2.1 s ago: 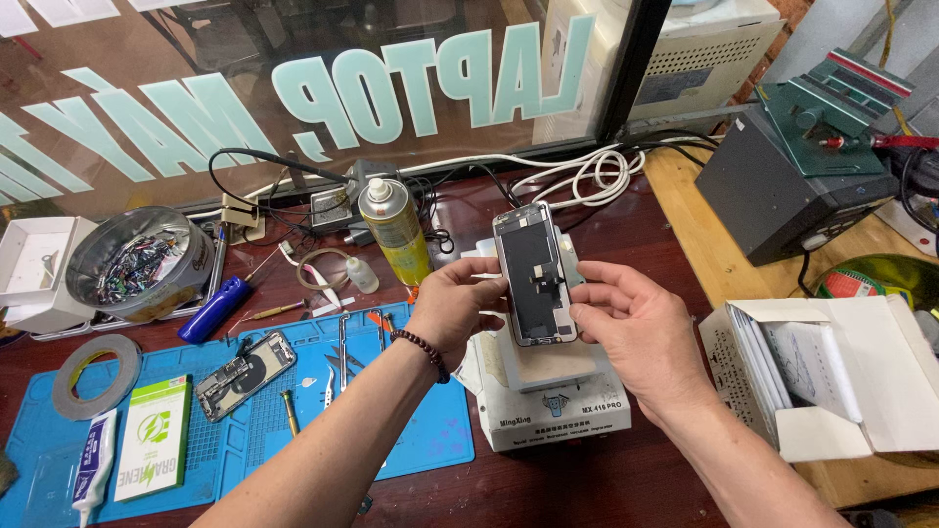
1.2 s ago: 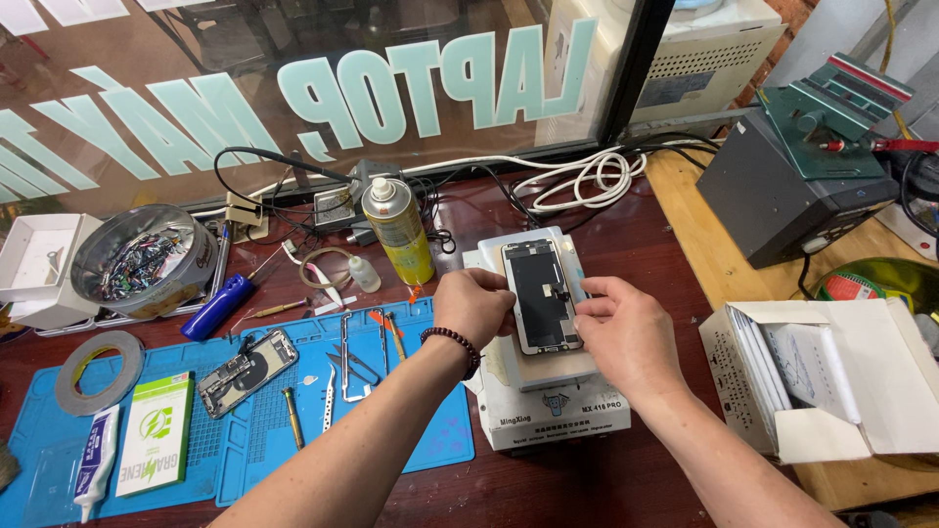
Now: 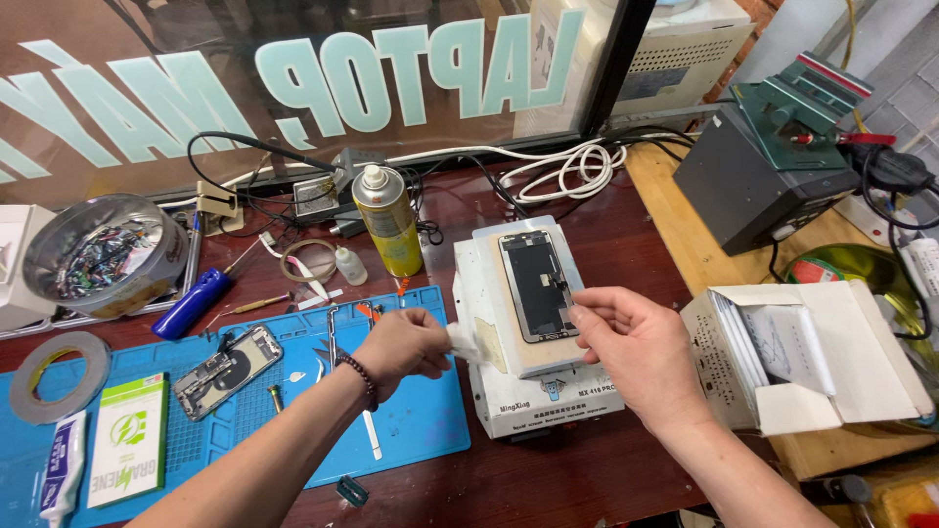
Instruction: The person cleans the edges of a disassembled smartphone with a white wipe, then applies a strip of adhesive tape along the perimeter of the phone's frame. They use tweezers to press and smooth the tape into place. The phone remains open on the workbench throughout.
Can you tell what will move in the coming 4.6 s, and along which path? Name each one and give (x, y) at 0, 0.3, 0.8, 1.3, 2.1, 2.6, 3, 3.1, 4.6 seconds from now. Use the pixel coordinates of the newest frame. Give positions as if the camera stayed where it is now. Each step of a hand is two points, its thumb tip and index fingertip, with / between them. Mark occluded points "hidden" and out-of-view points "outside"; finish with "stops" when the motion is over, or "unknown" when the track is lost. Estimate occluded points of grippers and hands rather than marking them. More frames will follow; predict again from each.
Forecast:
white cleaning wipe: (464, 343) (514, 311) (576, 336) (594, 323) (566, 320) (562, 320) (588, 305) stops
left hand: (450, 340)/(446, 339) (505, 318)/(509, 311) (533, 336)/(537, 328) (525, 329)/(517, 285) (518, 328)/(490, 256) (516, 328)/(485, 261) (519, 322)/(504, 274) (518, 321)/(500, 273) (524, 324)/(485, 266)
right hand: (572, 312)/(565, 299) (521, 314)/(511, 294) (581, 342)/(569, 327) (601, 330)/(585, 320) (581, 328)/(569, 321) (586, 328)/(571, 320) (598, 310)/(587, 302) stops

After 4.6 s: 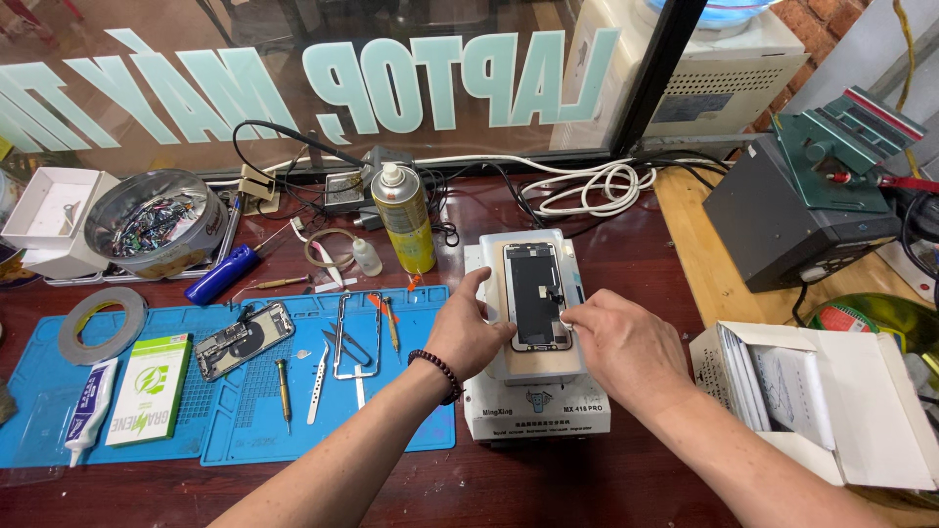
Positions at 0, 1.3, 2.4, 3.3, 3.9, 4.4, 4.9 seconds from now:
white cleaning wipe: (565, 318) (385, 214) hidden (474, 272) (502, 278) stops
left hand: (511, 331)/(483, 270) (381, 202)/(388, 194) (384, 170)/(387, 168) (476, 253)/(475, 257) (507, 263)/(499, 266) stops
right hand: (580, 324)/(569, 322) (478, 273)/(473, 269) (523, 273)/(515, 269) (591, 293)/(584, 280) (584, 306)/(577, 294) (579, 310)/(578, 293) (573, 311)/(575, 301)

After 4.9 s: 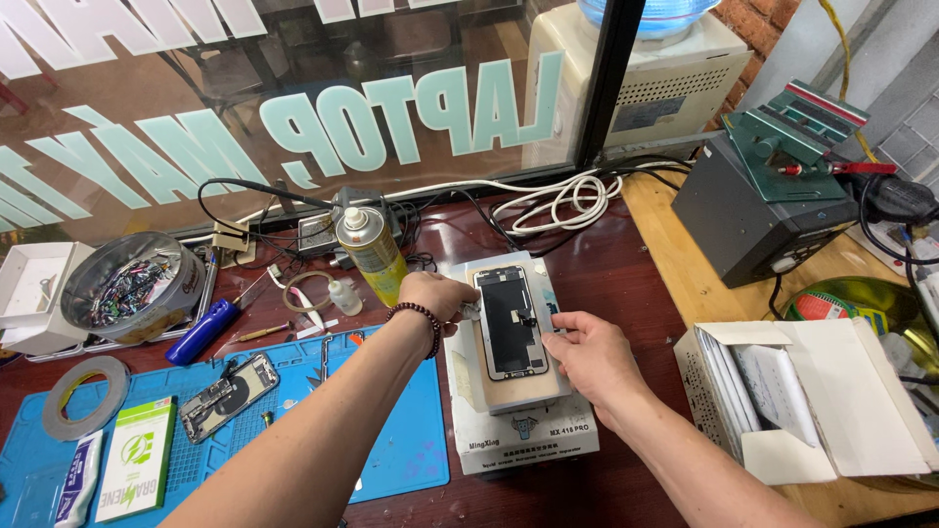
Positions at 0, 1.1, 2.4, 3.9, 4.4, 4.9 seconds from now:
white cleaning wipe: (469, 311) (474, 334) (476, 330) (474, 325) (475, 345) (476, 354)
left hand: (478, 292)/(465, 296) (481, 312)/(469, 322) (486, 305)/(474, 323) (484, 306)/(467, 317) (484, 326)/(467, 336) (487, 334)/(473, 346)

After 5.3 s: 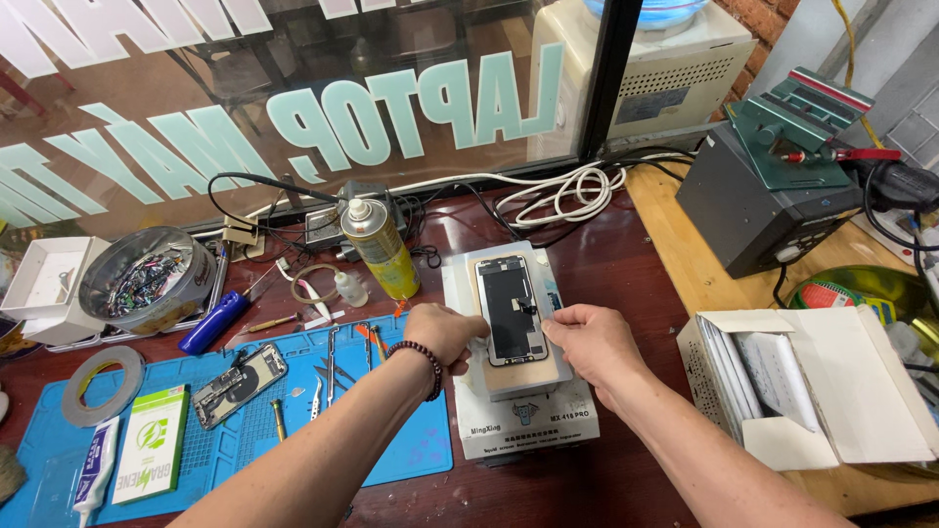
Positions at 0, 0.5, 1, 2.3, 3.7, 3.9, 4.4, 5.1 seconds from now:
white cleaning wipe: (477, 346) (475, 337) (478, 353) (468, 379) (533, 339) (533, 339) (532, 343) (535, 350)
left hand: (487, 330)/(472, 334) (484, 317)/(466, 325) (487, 336)/(471, 343) (479, 362)/(473, 367) (497, 374)/(463, 306) (496, 374)/(464, 307) (492, 370)/(466, 309) (485, 369)/(467, 311)

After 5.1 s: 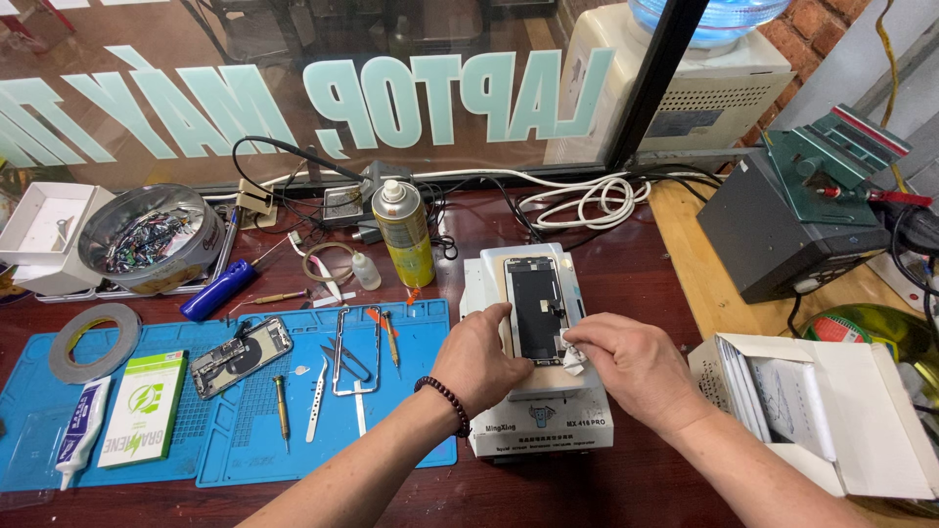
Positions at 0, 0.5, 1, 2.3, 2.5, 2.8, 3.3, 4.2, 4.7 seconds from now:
white cleaning wipe: (572, 355) (578, 360) (574, 363) (578, 310) (569, 306) (567, 310) (572, 314) (574, 253) (425, 391)
left hand: (521, 369)/(504, 307) (524, 369)/(504, 305) (526, 368)/(505, 302) (524, 369)/(508, 308) (524, 368)/(507, 308) (523, 368)/(507, 308) (522, 367)/(505, 308) (528, 291)/(527, 287) (420, 377)/(430, 370)
right hand: (580, 347)/(568, 338) (587, 352)/(571, 344) (578, 371)/(571, 364) (580, 302)/(578, 293) (569, 301)/(570, 294) (564, 303)/(568, 304) (566, 303)/(570, 302) (592, 239)/(587, 229) (455, 384)/(434, 357)

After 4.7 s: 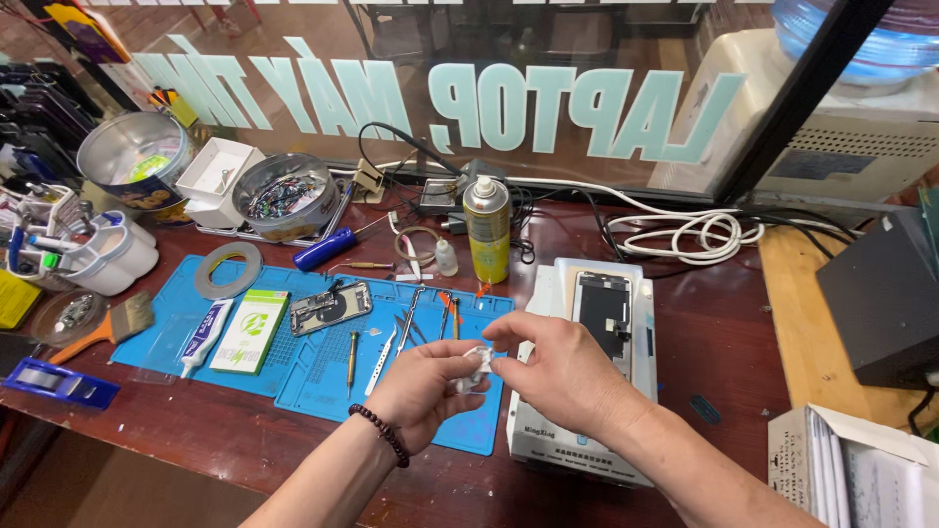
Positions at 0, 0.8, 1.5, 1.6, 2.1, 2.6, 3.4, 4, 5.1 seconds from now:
white cleaning wipe: (474, 367) (306, 343) (310, 339) (315, 339) (309, 351) stops
brass precision screwdriver: (352, 361) (352, 361) (352, 361) (352, 361) (352, 361) (352, 338) (410, 310) (434, 310) (425, 332)
left hand: (473, 357)/(483, 353) (302, 319)/(298, 319) (305, 359)/(307, 354) (304, 360)/(307, 356) (365, 376)/(366, 378) (373, 362)/(362, 358) (399, 332)/(398, 332) (417, 320)/(418, 323) (378, 304)/(383, 312)
right hand: (501, 366)/(488, 339) (341, 294)/(345, 291) (345, 301)/(351, 299) (358, 295)/(363, 293) (455, 329)/(454, 323) (486, 363)/(483, 355) (425, 348)/(430, 345) (432, 345)/(435, 336) (431, 350)/(431, 334)

